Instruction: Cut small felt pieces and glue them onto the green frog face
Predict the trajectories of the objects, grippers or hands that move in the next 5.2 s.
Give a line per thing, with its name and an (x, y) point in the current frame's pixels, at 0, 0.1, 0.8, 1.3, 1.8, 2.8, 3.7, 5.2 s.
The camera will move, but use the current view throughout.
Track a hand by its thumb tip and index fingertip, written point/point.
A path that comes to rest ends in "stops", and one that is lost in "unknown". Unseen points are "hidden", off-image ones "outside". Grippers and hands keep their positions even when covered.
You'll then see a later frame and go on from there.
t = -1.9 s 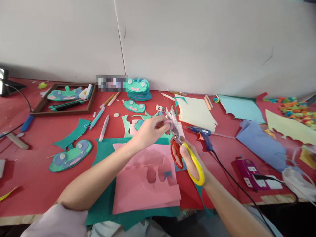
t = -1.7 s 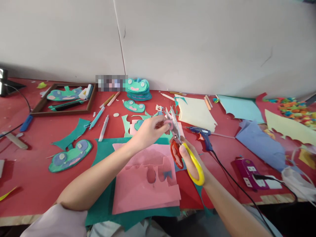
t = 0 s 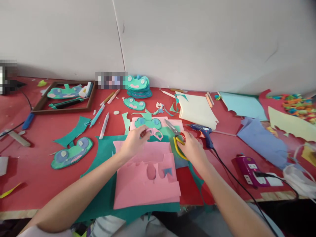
scissors with yellow and red handles: (178, 136) (177, 137) (185, 144) stops
small round pink felt piece: (150, 132) (148, 134) (147, 134) (143, 131) (146, 131) (148, 131) (147, 131) (155, 126)
pink felt scrap with a hole: (159, 134) (159, 134) (157, 122) (149, 128) (151, 123) (152, 122) hidden (234, 175)
left hand: (151, 132)/(149, 137) (148, 134)/(146, 139) (147, 134)/(148, 138) (145, 129)/(145, 132) (147, 131)/(148, 134) (148, 131)/(148, 132) (147, 131)/(148, 134) (139, 126)/(143, 133)
right hand: (179, 140)/(181, 132) (179, 142)/(181, 134) (161, 128)/(159, 128) (154, 129)/(154, 127) (152, 128)/(152, 129) (152, 128)/(151, 130) unknown

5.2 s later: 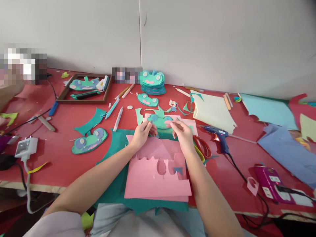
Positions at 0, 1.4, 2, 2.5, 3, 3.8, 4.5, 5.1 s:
small round pink felt piece: (168, 123) (170, 123) (168, 122) (179, 120) (167, 122) (167, 122) (175, 118) (179, 117)
green felt frog face with blue eyes: (159, 122) (162, 117) (159, 117) (158, 115) (161, 121) (161, 121) (169, 117) (173, 115)
left hand: (153, 122)/(156, 129) (150, 121)/(147, 115) (154, 120)/(151, 123) (152, 119)/(150, 121) (159, 127)/(155, 126) (159, 131)/(156, 129) (137, 116)/(143, 126) (158, 136)/(157, 136)
right hand: (172, 123)/(170, 123) (173, 122)/(174, 123) (172, 122)/(173, 124) (182, 120)/(182, 121) (170, 122)/(172, 125) (171, 121)/(171, 124) (178, 119)/(179, 121) (182, 118)/(183, 121)

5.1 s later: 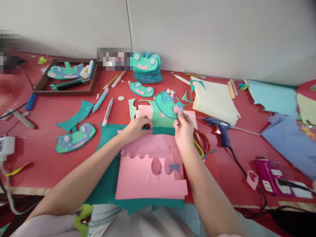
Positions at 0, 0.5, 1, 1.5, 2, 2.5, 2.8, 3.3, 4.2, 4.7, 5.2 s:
small round pink felt piece: (176, 109) (176, 109) (179, 108) (179, 108) (181, 107) (180, 107) (180, 107) (178, 108) (168, 111) (174, 109) (175, 109)
green felt frog face with blue eyes: (169, 107) (168, 106) (172, 104) (171, 104) (173, 103) (172, 103) (171, 103) (170, 104) (160, 109) (166, 106) (168, 106)
left hand: (153, 131)/(152, 130) (155, 122)/(157, 117) (158, 117)/(159, 117) (158, 118)/(158, 118) (163, 115)/(161, 115) (162, 111)/(162, 111) (155, 131)/(156, 133) (155, 132)/(156, 134) (153, 127)/(154, 129) (140, 118)/(139, 118) unknown

